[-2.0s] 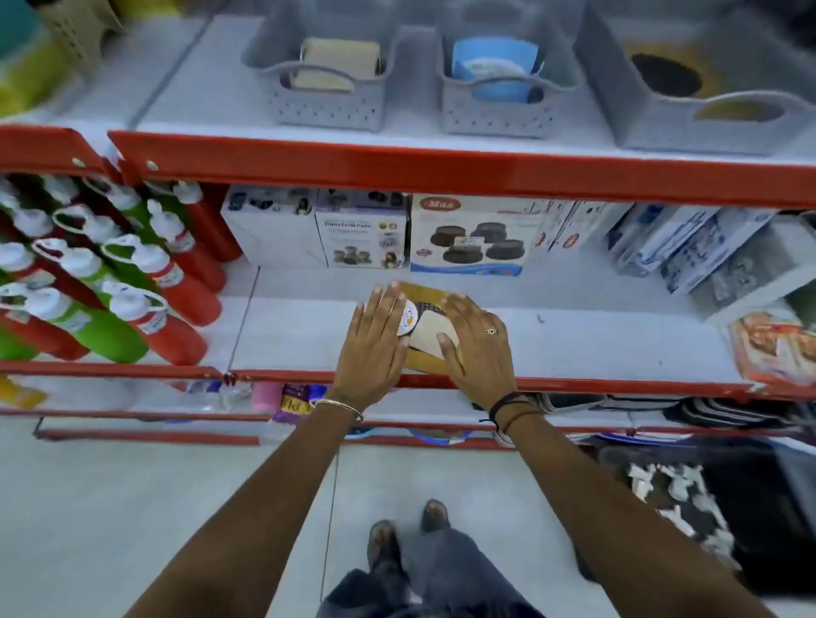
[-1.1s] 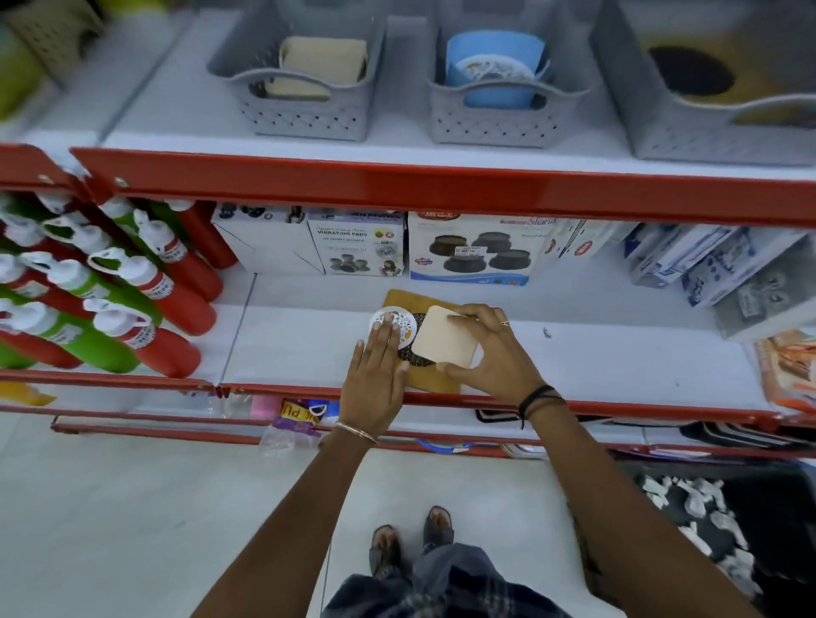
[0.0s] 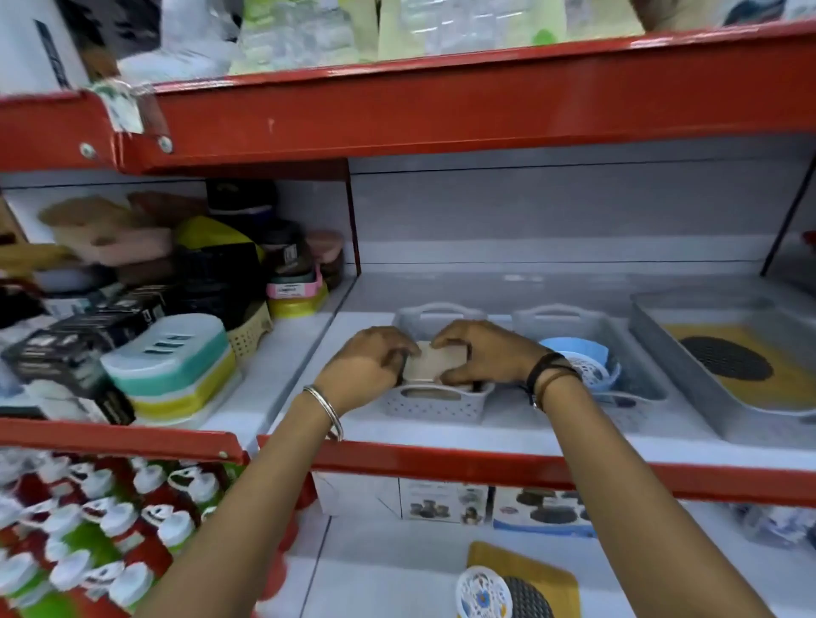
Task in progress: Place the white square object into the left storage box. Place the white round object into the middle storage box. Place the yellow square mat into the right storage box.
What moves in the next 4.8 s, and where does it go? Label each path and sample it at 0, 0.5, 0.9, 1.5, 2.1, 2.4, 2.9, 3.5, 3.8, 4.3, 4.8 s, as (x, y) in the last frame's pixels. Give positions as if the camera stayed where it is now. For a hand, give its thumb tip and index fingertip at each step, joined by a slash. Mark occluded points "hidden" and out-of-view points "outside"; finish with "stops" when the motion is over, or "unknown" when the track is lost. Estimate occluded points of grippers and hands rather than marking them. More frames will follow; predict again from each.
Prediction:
white round patterned strainer: (483, 595) (483, 595) (483, 595) (476, 598) outside outside (633, 370) (567, 363) (577, 367) stops
yellow square mat with black mesh circle: (523, 596) (523, 596) (523, 596) (523, 596) (523, 596) (523, 596) (523, 596) (523, 596) (523, 596) (523, 596) outside
left hand: (396, 356)/(415, 355) (397, 350)/(416, 344) (419, 490)/(438, 471) outside/(441, 575) outside/(473, 615) outside/(527, 586) (595, 414)/(571, 346) (547, 373)/(569, 377) (568, 371)/(583, 343) outside/(516, 606) outside
right hand: (437, 379)/(431, 344) (447, 343)/(438, 325) (505, 496)/(496, 466) outside/(486, 573) outside/(522, 617) outside/(610, 617) (638, 412)/(632, 361) (577, 373)/(587, 380) (625, 356)/(613, 347) outside outside

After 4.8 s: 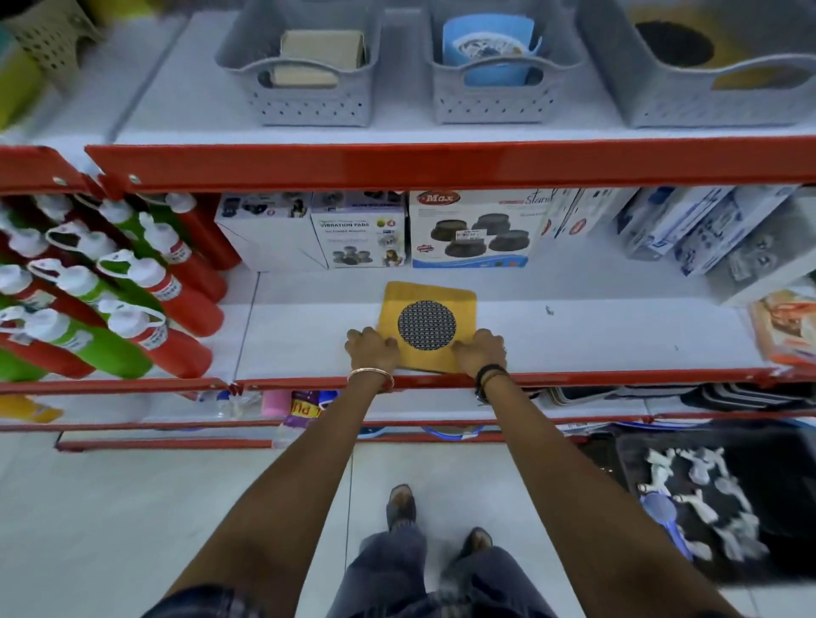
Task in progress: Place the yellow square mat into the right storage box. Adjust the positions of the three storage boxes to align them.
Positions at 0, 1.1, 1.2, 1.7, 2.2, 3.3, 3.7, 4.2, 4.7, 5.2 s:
white round patterned strainer: (490, 47) (490, 47) (490, 47) (490, 47) (490, 47) (487, 54) (486, 57) (483, 68) stops
yellow square mat with black mesh circle: (427, 326) (692, 169) (725, 84) outside (696, 45) (674, 31) stops
left hand: (388, 341)/(372, 341) (638, 219)/(607, 228) (647, 110)/(623, 129) outside/(686, 14) (688, 73)/(666, 76) outside (476, 67)/(476, 20) (448, 7)/outside outside (267, 17)/(273, 14)
right hand: (457, 343)/(472, 343) (810, 204)/(811, 170) outside outside (731, 66)/(717, 67) outside (521, 67)/(511, 18) (544, 19)/outside outside outside

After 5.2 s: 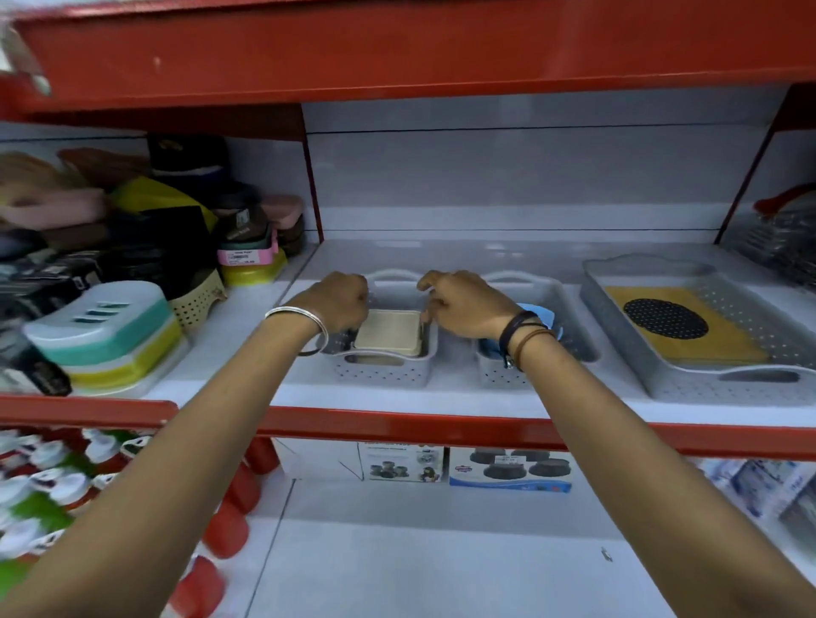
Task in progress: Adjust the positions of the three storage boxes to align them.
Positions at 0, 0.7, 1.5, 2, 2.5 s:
small grey perforated basket: (385, 334) (388, 335) (382, 334) (385, 359) (391, 366)
small grey perforated basket: (535, 331) (535, 331) (525, 333) (534, 348) (539, 345)
left hand: (355, 310)/(358, 304) (369, 336)/(371, 310) (388, 335)/(386, 337) (390, 385)/(375, 407) (605, 400)/(582, 390)
right hand: (435, 304)/(421, 288) (403, 339)/(408, 286) (472, 315)/(497, 325) (525, 388)/(520, 398) (705, 342)/(701, 352)

